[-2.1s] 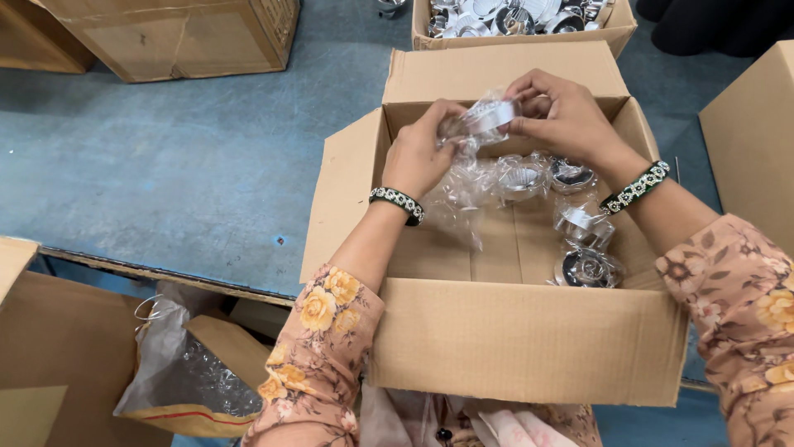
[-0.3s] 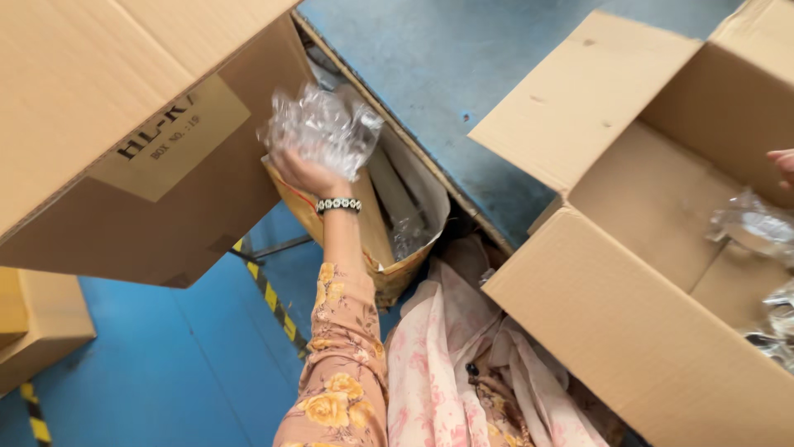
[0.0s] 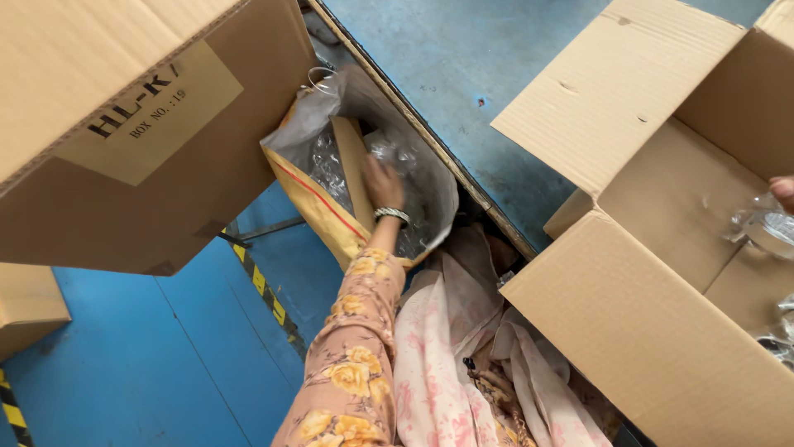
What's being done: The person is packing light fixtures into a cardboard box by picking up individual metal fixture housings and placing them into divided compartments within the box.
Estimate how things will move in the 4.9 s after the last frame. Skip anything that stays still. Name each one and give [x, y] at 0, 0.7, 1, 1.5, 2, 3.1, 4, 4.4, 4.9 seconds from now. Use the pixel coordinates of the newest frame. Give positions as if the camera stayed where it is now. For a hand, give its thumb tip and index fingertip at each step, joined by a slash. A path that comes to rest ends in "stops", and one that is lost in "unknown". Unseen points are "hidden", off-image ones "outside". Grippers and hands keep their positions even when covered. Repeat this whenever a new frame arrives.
round silver light fixture: [772, 230] [772, 230] [772, 230] outside outside outside outside outside outside
bunch of clear plastic wrappers: [392, 155] [408, 220] [425, 218] [448, 235] [448, 235] hidden hidden hidden hidden
left hand: [389, 159]/[369, 148] [415, 238]/[416, 225] [418, 248]/[416, 236] [430, 227]/[416, 214] outside outside outside outside outside

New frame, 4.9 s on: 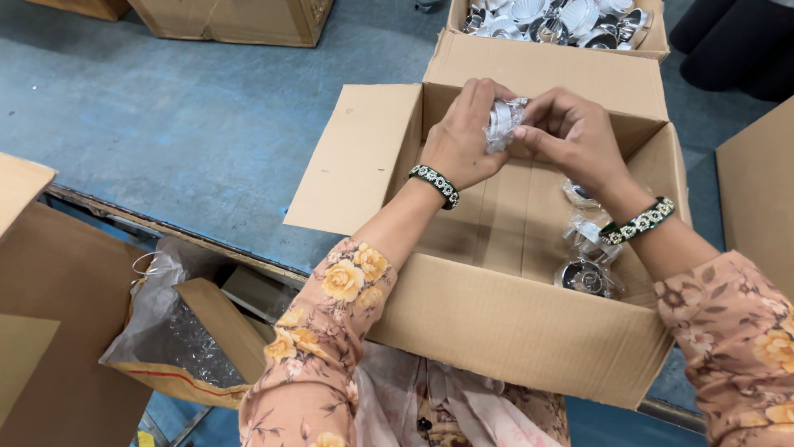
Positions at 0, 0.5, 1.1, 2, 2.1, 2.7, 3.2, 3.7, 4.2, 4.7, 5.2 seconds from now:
round silver light fixture: [502, 124] [503, 126] [476, 106] [513, 151] [512, 149] outside [657, 30] stops
round silver and black light fixture: [578, 192] [578, 192] [578, 192] [578, 192] [578, 192] [578, 192] [578, 192] [584, 189] [542, 144] [550, 135] [552, 129]
crumpled clear plastic wrappers: hidden hidden [504, 131] [514, 182] [515, 181] [485, 199] [488, 182] [491, 164] [496, 139] [503, 141] [502, 144]
left hand: [504, 142]/[506, 97] [499, 145]/[505, 100] [500, 143]/[488, 72] [481, 171]/[507, 118] [484, 172]/[500, 114] [477, 194]/[481, 187] [508, 177]/[483, 170] [497, 180]/[491, 158] [507, 145]/[516, 124] [537, 164]/[528, 119] [533, 161]/[526, 114]
right hand: [520, 132]/[527, 122] [517, 133]/[527, 134] [530, 137]/[529, 141] [516, 173]/[512, 120] [521, 170]/[512, 123] [629, 17]/[648, 6] [599, 61]/[596, 58] [569, 203]/[586, 165] [578, 126]/[546, 109] [573, 121]/[560, 113] [596, 94]/[593, 95]

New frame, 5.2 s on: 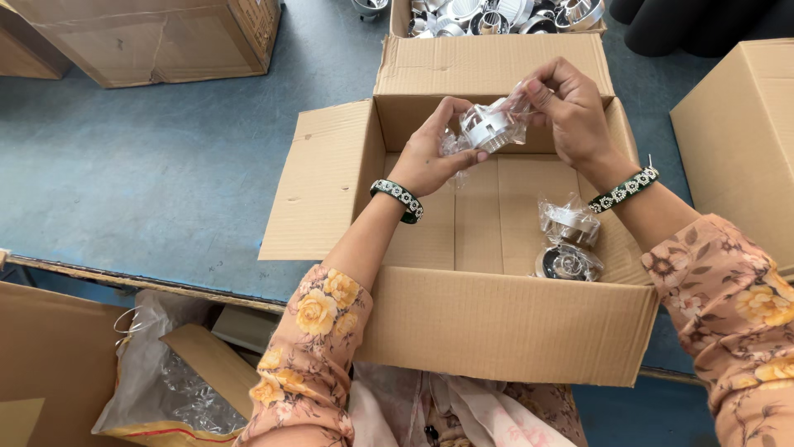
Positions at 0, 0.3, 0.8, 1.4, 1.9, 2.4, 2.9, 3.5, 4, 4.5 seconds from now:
round silver and black light fixture: [489, 127] [464, 112] [495, 129] [507, 141] [520, 138] [550, 116] [518, 113] [487, 128] [461, 127] [430, 36]
crumpled clear plastic wrappers: [452, 145] [440, 127] [442, 134] [461, 145] [465, 142] [504, 166] [450, 134] [447, 141] [435, 152] [412, 78]
left hand: [484, 158]/[468, 113] [481, 145]/[451, 104] [480, 131]/[477, 118] [492, 149]/[479, 144] [497, 137]/[484, 136] [513, 148]/[503, 144] [459, 104]/[459, 97] [469, 141]/[457, 131] [437, 127]/[432, 133] [408, 25]/[398, 38]
right hand: [530, 84]/[529, 86] [513, 107]/[524, 72] [495, 163]/[478, 97] [506, 165]/[479, 134] [524, 150]/[491, 134] [577, 85]/[520, 99] [540, 91]/[508, 96] [494, 160]/[486, 145] [493, 152]/[488, 154] [494, 210]/[492, 209]

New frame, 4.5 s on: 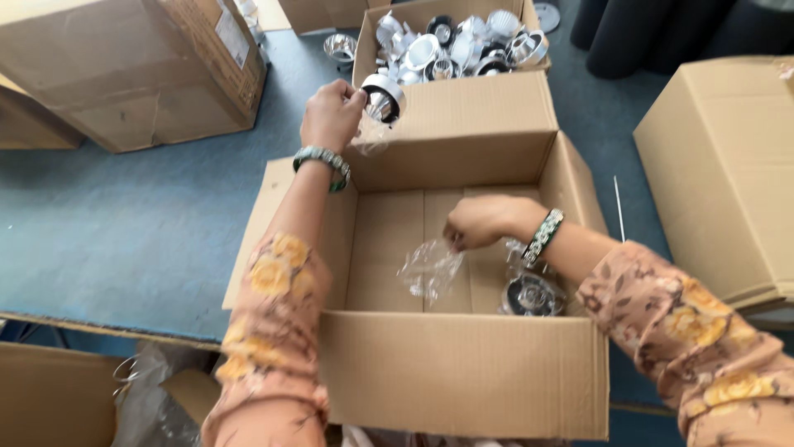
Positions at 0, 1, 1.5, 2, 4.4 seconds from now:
round silver and black light fixture: [382, 99] [370, 86] [365, 81] stops
round silver light fixture: [521, 257] [521, 257] [507, 280] [442, 197] [422, 172]
crumpled clear plastic wrappers: [370, 137] [450, 174] [445, 181] [412, 174] [240, 433]
left hand: [359, 93]/[354, 103] [455, 197]/[446, 154] [426, 206]/[429, 182] [398, 175]/[412, 173] [437, 196]/[426, 135]
right hand: [457, 253]/[457, 250] [454, 180]/[446, 180] [519, 322]/[506, 252] [461, 197]/[460, 181] [455, 162]/[461, 160]

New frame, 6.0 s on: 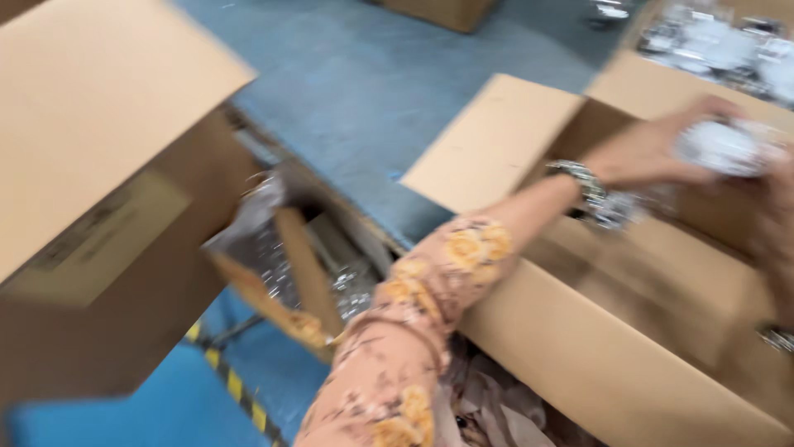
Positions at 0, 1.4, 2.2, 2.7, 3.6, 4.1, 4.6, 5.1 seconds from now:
round silver light fixture: [723, 148] [671, 178] [727, 122] outside outside stops
round silver and black light fixture: [610, 209] [610, 209] [610, 209] [610, 209] [609, 208] [668, 164] [688, 161] [695, 155]
clear plastic wrapper: hidden [657, 158] [627, 258] [615, 276] [619, 130] [623, 163] [662, 151] [661, 157]
left hand: [711, 185]/[734, 116] [658, 190]/[669, 143] [615, 238]/[607, 231] [629, 259]/[611, 246] [628, 126]/[624, 99] [650, 152]/[648, 149] [695, 165]/[688, 140] [687, 147]/[675, 135]

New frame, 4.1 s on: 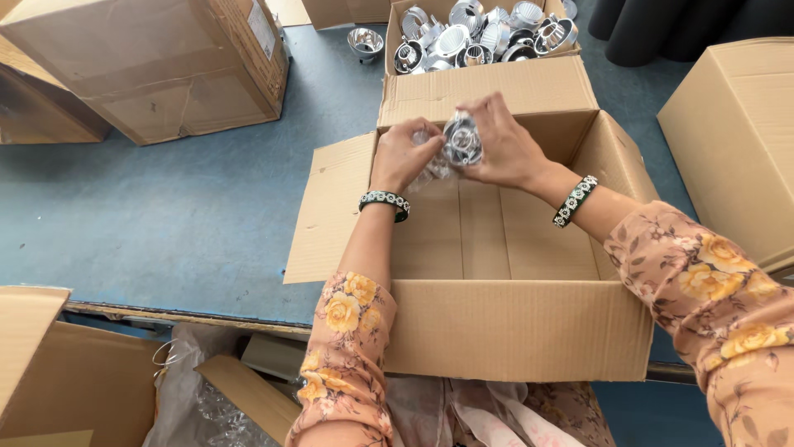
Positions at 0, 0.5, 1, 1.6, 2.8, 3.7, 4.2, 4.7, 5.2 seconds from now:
round silver and black light fixture: [462, 140] [467, 134] [470, 127] [468, 140] [486, 155] [468, 148] [472, 147] [463, 156] [455, 150]
clear plastic wrapper: [428, 159] [440, 141] [443, 144] [443, 144] [466, 187] [440, 139] [433, 143] [431, 142] [405, 135]
left hand: [439, 142]/[437, 140] [465, 140]/[450, 125] [454, 129]/[441, 125] [465, 135]/[454, 134] [482, 152]/[469, 156] [462, 125]/[451, 128] [458, 127]/[446, 130] [453, 127]/[443, 130] [427, 115]/[412, 124]
right hand: [455, 170]/[462, 105] [463, 165]/[459, 90] [463, 154]/[465, 88] [479, 157]/[459, 88] [483, 158]/[465, 130] [469, 130]/[476, 126] [481, 113]/[481, 123] [460, 149]/[461, 140] [464, 133]/[471, 128]

